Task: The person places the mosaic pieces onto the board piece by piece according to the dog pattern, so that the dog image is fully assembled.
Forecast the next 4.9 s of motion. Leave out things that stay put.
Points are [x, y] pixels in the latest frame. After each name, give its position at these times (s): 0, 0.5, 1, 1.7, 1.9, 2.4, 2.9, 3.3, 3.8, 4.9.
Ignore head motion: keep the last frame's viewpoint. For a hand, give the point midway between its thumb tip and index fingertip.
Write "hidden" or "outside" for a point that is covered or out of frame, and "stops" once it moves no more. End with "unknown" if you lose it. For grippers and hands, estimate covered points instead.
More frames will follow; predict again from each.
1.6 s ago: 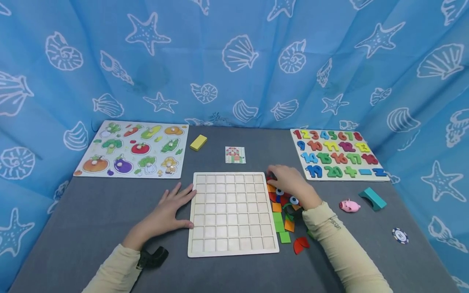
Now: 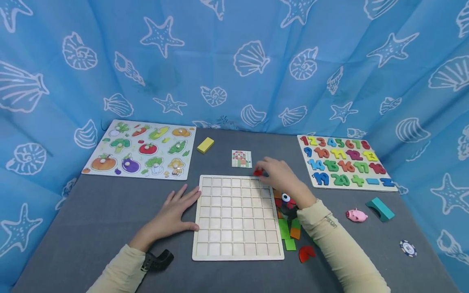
red quarter-circle tile: [258, 172] [218, 180] stops
orange square tile: [277, 195] [277, 195] [277, 195] [277, 195] [277, 195] [278, 192] [237, 179] [226, 180] stops
right hand: [260, 177] [224, 181] [221, 184] [275, 179] [286, 190] [280, 193] [240, 182] [228, 183] [281, 177] [308, 189]

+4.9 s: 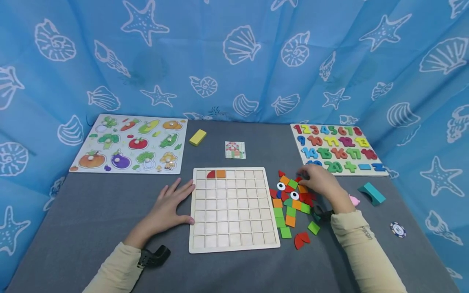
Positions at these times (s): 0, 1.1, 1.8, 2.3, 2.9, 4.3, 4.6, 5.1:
red quarter-circle tile: [299, 179] [288, 170] [233, 171] [229, 174] stops
red quarter-circle tile: [273, 193] [273, 193] hidden hidden [272, 192] [204, 180] [200, 183] [199, 184]
right hand: [302, 179] [287, 171] [233, 174] [236, 170] [274, 190] [210, 181] [207, 185] [207, 184]

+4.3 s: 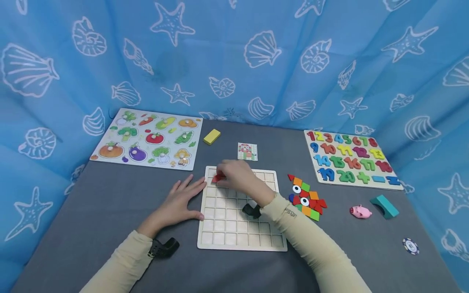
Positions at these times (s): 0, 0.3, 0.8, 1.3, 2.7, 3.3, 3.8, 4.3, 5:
green square tile: [306, 187] [306, 187] [306, 187] hidden [307, 186] [307, 183] [222, 190] [212, 192] [212, 191]
right hand: [223, 180] [219, 183] [219, 183] [273, 179] [308, 185] [307, 184] [226, 191] [215, 195] [301, 188]

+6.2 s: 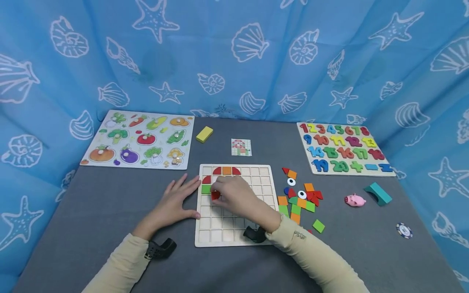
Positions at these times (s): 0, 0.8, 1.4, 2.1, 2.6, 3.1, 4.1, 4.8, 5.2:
red quarter-circle tile: [215, 195] [205, 198] stops
round eye tile: [291, 181] [291, 181] [290, 182] [290, 182] [237, 176] [217, 178] stops
red triangle tile: [285, 170] [285, 170] [285, 170] [285, 170] [285, 170] [285, 170] [285, 169] [240, 173] [226, 177]
right hand: [218, 197] [210, 199] [269, 179] [291, 182] [240, 179] [220, 181] [287, 170] [244, 175] [230, 180]

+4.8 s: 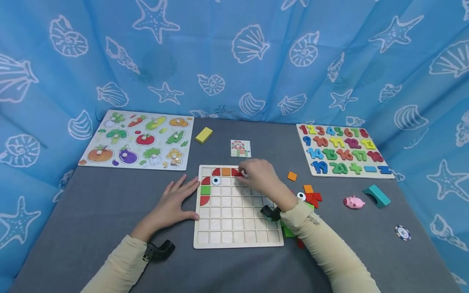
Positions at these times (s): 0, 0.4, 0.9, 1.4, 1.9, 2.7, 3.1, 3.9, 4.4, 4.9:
red triangle tile: [240, 174] [226, 178] [226, 182] stops
round eye tile: [301, 196] [301, 196] [301, 196] [301, 195] [299, 188] [236, 179] stops
right hand: [244, 177] [229, 181] [251, 178] [303, 195] [300, 189] [238, 181] [260, 177] [296, 198] stops

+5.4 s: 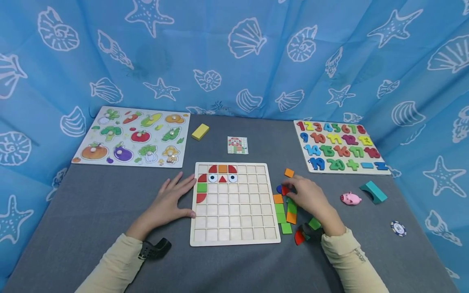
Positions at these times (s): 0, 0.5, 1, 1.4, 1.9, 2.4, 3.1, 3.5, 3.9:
red quarter-circle tile: [285, 190] [265, 186] [213, 187] [212, 189] [213, 189] [213, 189] [213, 189] [213, 189] hidden
red mosaic tile: [306, 195] [306, 195] [306, 195] [306, 195] [305, 194] [304, 193] [295, 188] [224, 198] [213, 198]
right hand: [288, 191] [269, 188] [218, 187] [217, 190] [287, 187] [306, 194] [294, 190] [228, 201] [216, 201]

